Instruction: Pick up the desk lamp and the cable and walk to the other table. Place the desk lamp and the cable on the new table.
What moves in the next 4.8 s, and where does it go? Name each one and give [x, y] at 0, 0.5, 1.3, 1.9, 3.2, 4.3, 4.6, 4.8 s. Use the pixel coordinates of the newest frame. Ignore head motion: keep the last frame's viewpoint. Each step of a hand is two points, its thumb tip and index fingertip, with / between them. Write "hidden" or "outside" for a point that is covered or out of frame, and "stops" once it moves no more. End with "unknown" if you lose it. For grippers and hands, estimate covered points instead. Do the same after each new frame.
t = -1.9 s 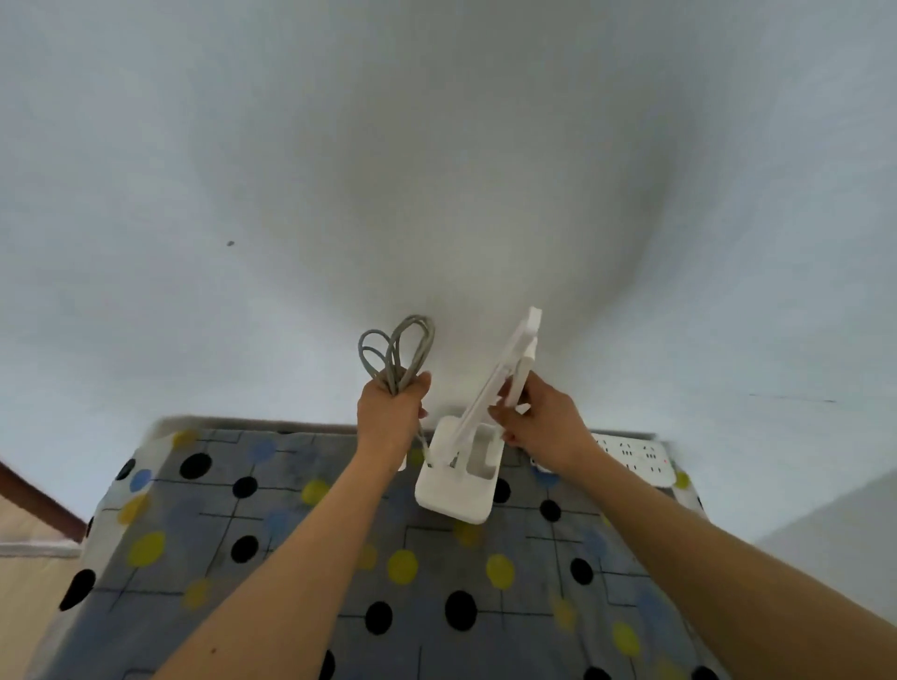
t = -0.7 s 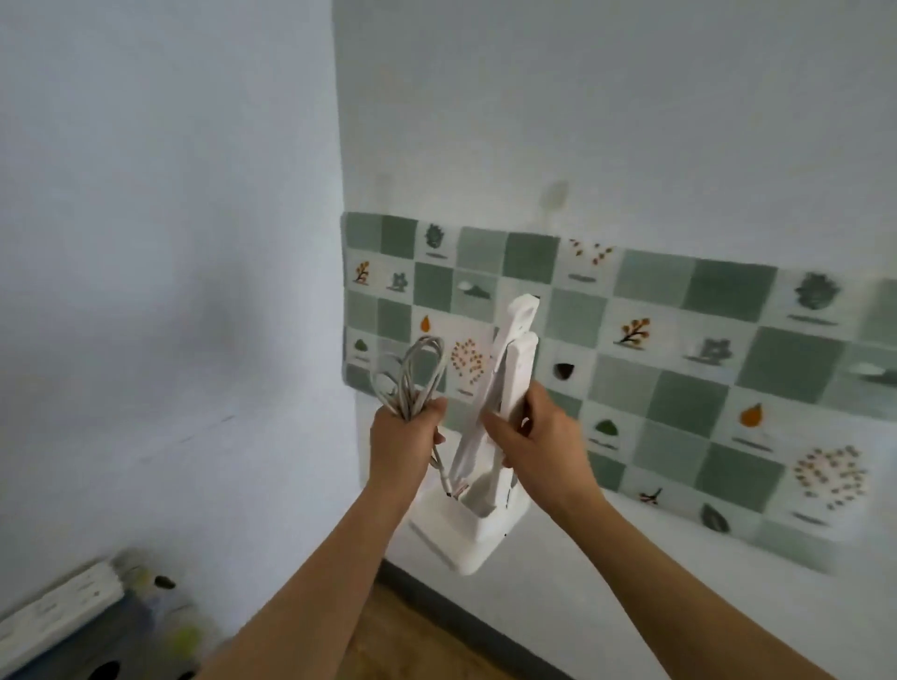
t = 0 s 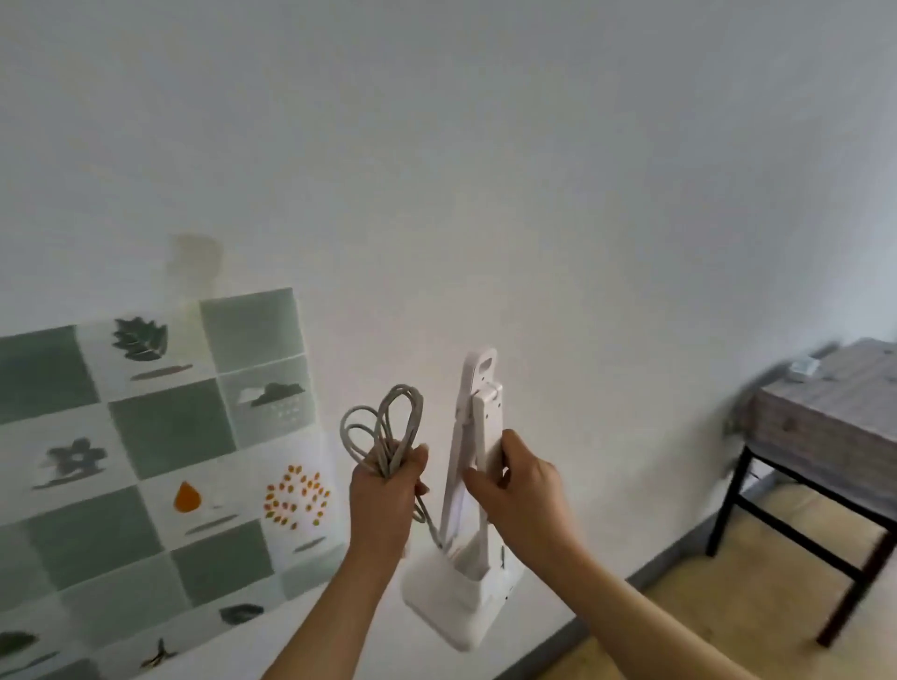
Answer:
white folding desk lamp: [471, 502] [685, 405] outside outside outside outside outside outside
grey cable with white charger: [387, 446] [620, 352] outside outside outside [890, 315] stops
left hand: [422, 448]/[419, 464] [647, 360]/[645, 375] outside outside outside outside stops
right hand: [471, 475]/[502, 481] [685, 384]/[705, 391] outside outside outside outside outside outside

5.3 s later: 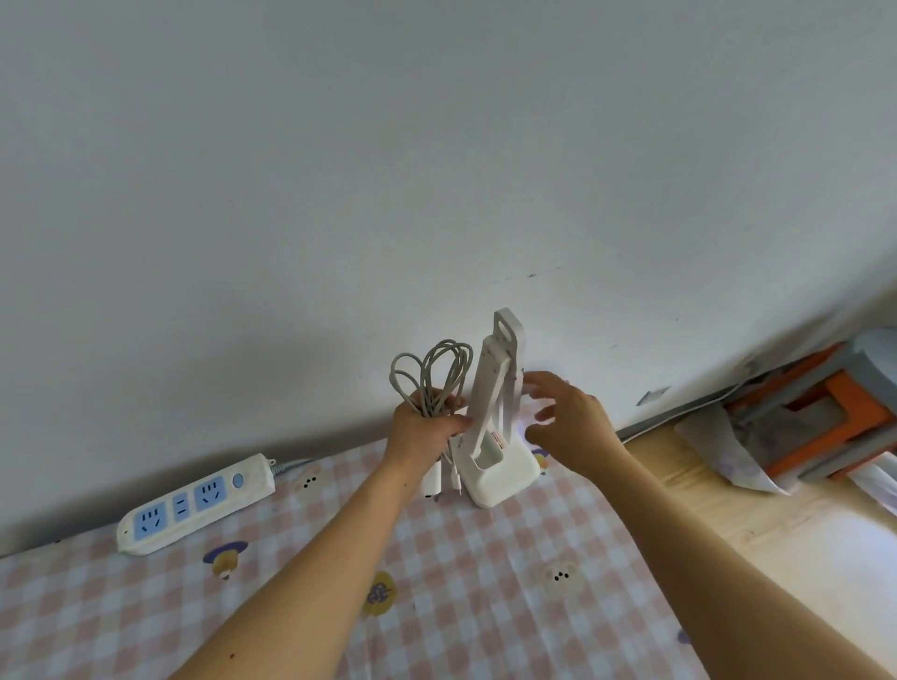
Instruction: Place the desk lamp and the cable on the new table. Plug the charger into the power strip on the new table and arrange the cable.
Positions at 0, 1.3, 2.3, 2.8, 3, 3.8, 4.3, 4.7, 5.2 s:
grey cable with white charger: [432, 398] [338, 474] [306, 544] [296, 536] [317, 487] [255, 473] [231, 465] stops
left hand: [470, 424]/[461, 406] [372, 452]/[371, 461] [258, 563]/[284, 544] [214, 514]/[231, 531] [187, 493]/[208, 505] [127, 515]/[108, 499] [136, 485]/[117, 494] [145, 474]/[121, 488] [139, 475]/[113, 490]
right hand: [528, 430]/[518, 386] [392, 509]/[400, 498] [412, 484]/[399, 450] [304, 482]/[311, 489] [334, 466]/[349, 475] [253, 477]/[265, 492] [218, 475]/[216, 488] stops

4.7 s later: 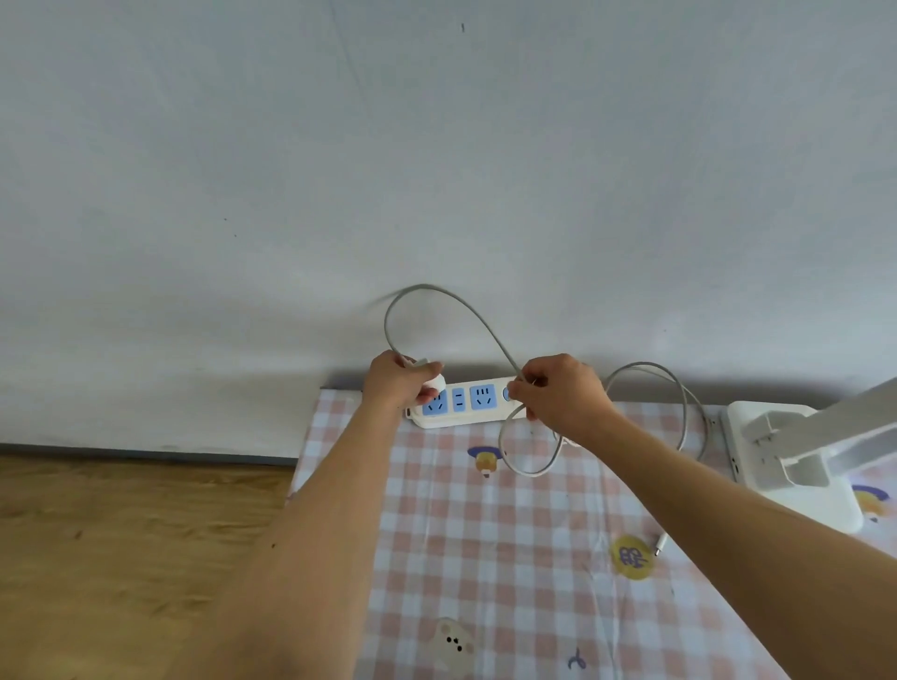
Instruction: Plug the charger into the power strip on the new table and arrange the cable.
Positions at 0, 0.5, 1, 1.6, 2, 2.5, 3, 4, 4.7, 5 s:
grey cable with white charger: [521, 381] [517, 383] [511, 386] [512, 393] [516, 420] [522, 441] [548, 410] [572, 418] [537, 416] [533, 413]
left hand: [441, 362]/[419, 368] [438, 362]/[416, 368] [434, 357]/[415, 371] [449, 372]/[423, 381] [447, 375]/[424, 387] [462, 371]/[458, 338] [472, 452]/[489, 441] [534, 347]/[485, 412] [416, 300]/[428, 302] [412, 390]/[416, 381]
right hand: [515, 386]/[517, 399] [510, 386]/[509, 398] [506, 392]/[503, 405] [505, 395]/[503, 410] [515, 421]/[512, 428] [555, 449]/[523, 408] [562, 407]/[564, 428] [618, 380]/[599, 380] [585, 422]/[607, 418] [598, 382]/[616, 403]

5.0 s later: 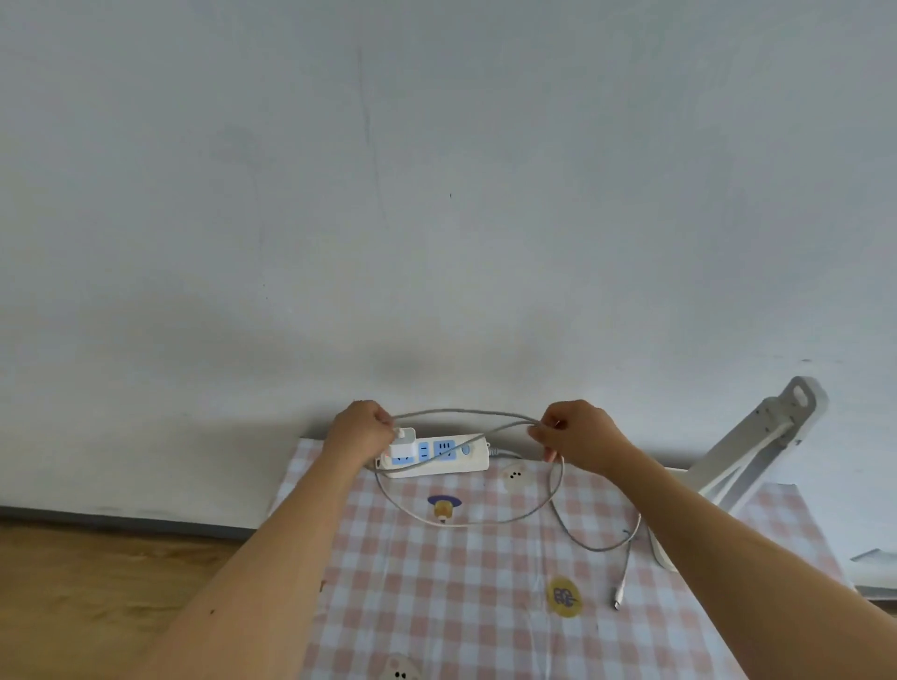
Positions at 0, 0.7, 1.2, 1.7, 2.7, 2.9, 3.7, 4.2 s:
grey cable with white charger: [484, 456] [464, 440] [447, 459] [435, 464] [446, 479] [455, 482] [489, 492] [469, 483]
left hand: [387, 434]/[391, 427] [364, 412]/[359, 410] [353, 438]/[356, 453] [354, 432]/[351, 435] [378, 417]/[376, 410] [418, 420]/[418, 406] [563, 494]/[555, 488] [461, 403]/[472, 422]
right hand: [532, 430]/[545, 446] [534, 426]/[533, 426] [516, 467]/[511, 467] [492, 442]/[477, 438] [512, 437]/[504, 437] [521, 424]/[511, 430] [621, 545]/[610, 531] [540, 525]/[534, 523]

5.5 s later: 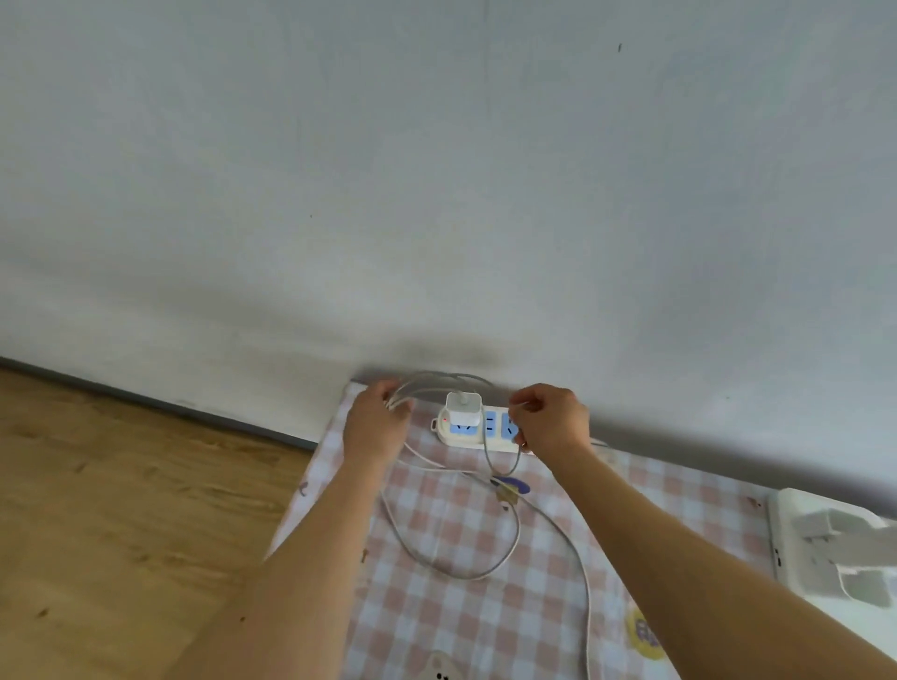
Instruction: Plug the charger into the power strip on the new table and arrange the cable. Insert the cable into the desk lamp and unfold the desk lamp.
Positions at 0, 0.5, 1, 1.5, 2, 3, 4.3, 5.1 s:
white folding desk lamp: [845, 554] [845, 554] [845, 554] [845, 554] [845, 554] [845, 554] outside outside
grey cable with white charger: [462, 470] [473, 487] [478, 489] [502, 501] [510, 501] [505, 504] [525, 500] [519, 500]
left hand: [406, 398]/[403, 386] [420, 404]/[431, 371] [581, 548]/[609, 550] [621, 662]/[630, 643] [621, 644]/[625, 628] [682, 542]/[681, 538] [797, 538]/[778, 541] [769, 546]/[752, 547]
right hand: [530, 410]/[513, 403] [565, 401]/[553, 399] [678, 498]/[665, 497] [809, 608]/[792, 601] [875, 623]/[865, 609] [861, 614]/[883, 579] [853, 556]/[864, 559] [844, 548]/[854, 558]

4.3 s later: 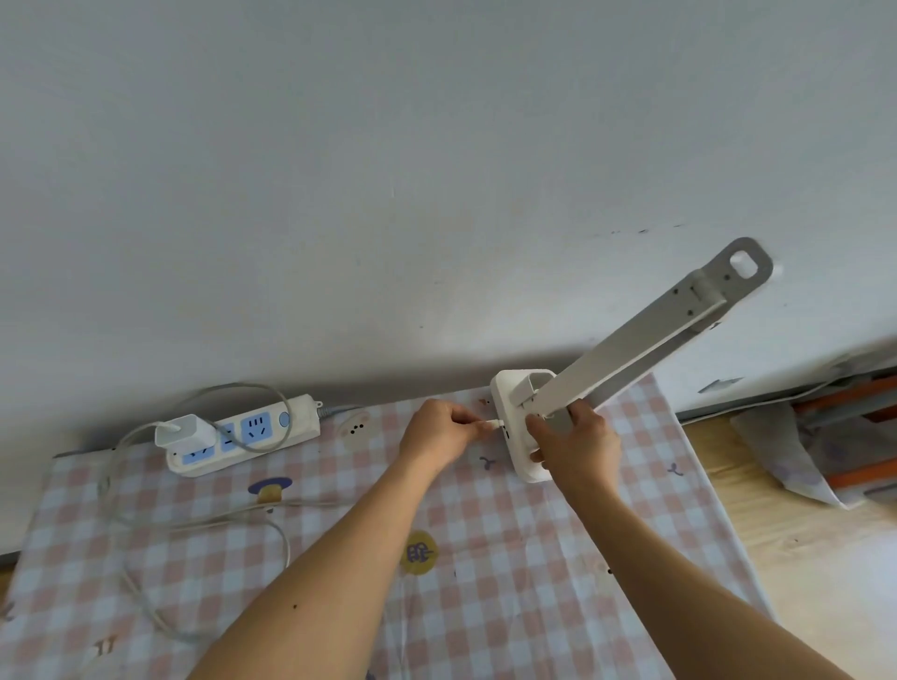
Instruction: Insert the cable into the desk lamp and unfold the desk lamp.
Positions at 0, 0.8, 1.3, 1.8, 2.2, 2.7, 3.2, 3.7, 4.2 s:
white folding desk lamp: [603, 367] [588, 365] [570, 365] [560, 377] [545, 389] [537, 392] [523, 393] stops
grey cable with white charger: [238, 505] [236, 507] [234, 510] [233, 512] [232, 516] [231, 517] [232, 520] [229, 522] [198, 523]
left hand: [501, 420]/[489, 429] [488, 435]/[476, 442] [480, 437]/[471, 448] [474, 451]/[471, 454] [478, 449]/[473, 460] [472, 447]/[474, 443] [460, 443]/[462, 441] [464, 444]/[467, 440] [485, 427]/[488, 385]
right hand: [533, 416]/[544, 415] [521, 414]/[533, 418] [513, 415]/[526, 411] [505, 427]/[519, 414] [499, 432]/[518, 414] [561, 443]/[550, 448] [560, 466]/[548, 476] [554, 471]/[547, 471] [564, 423]/[563, 377]

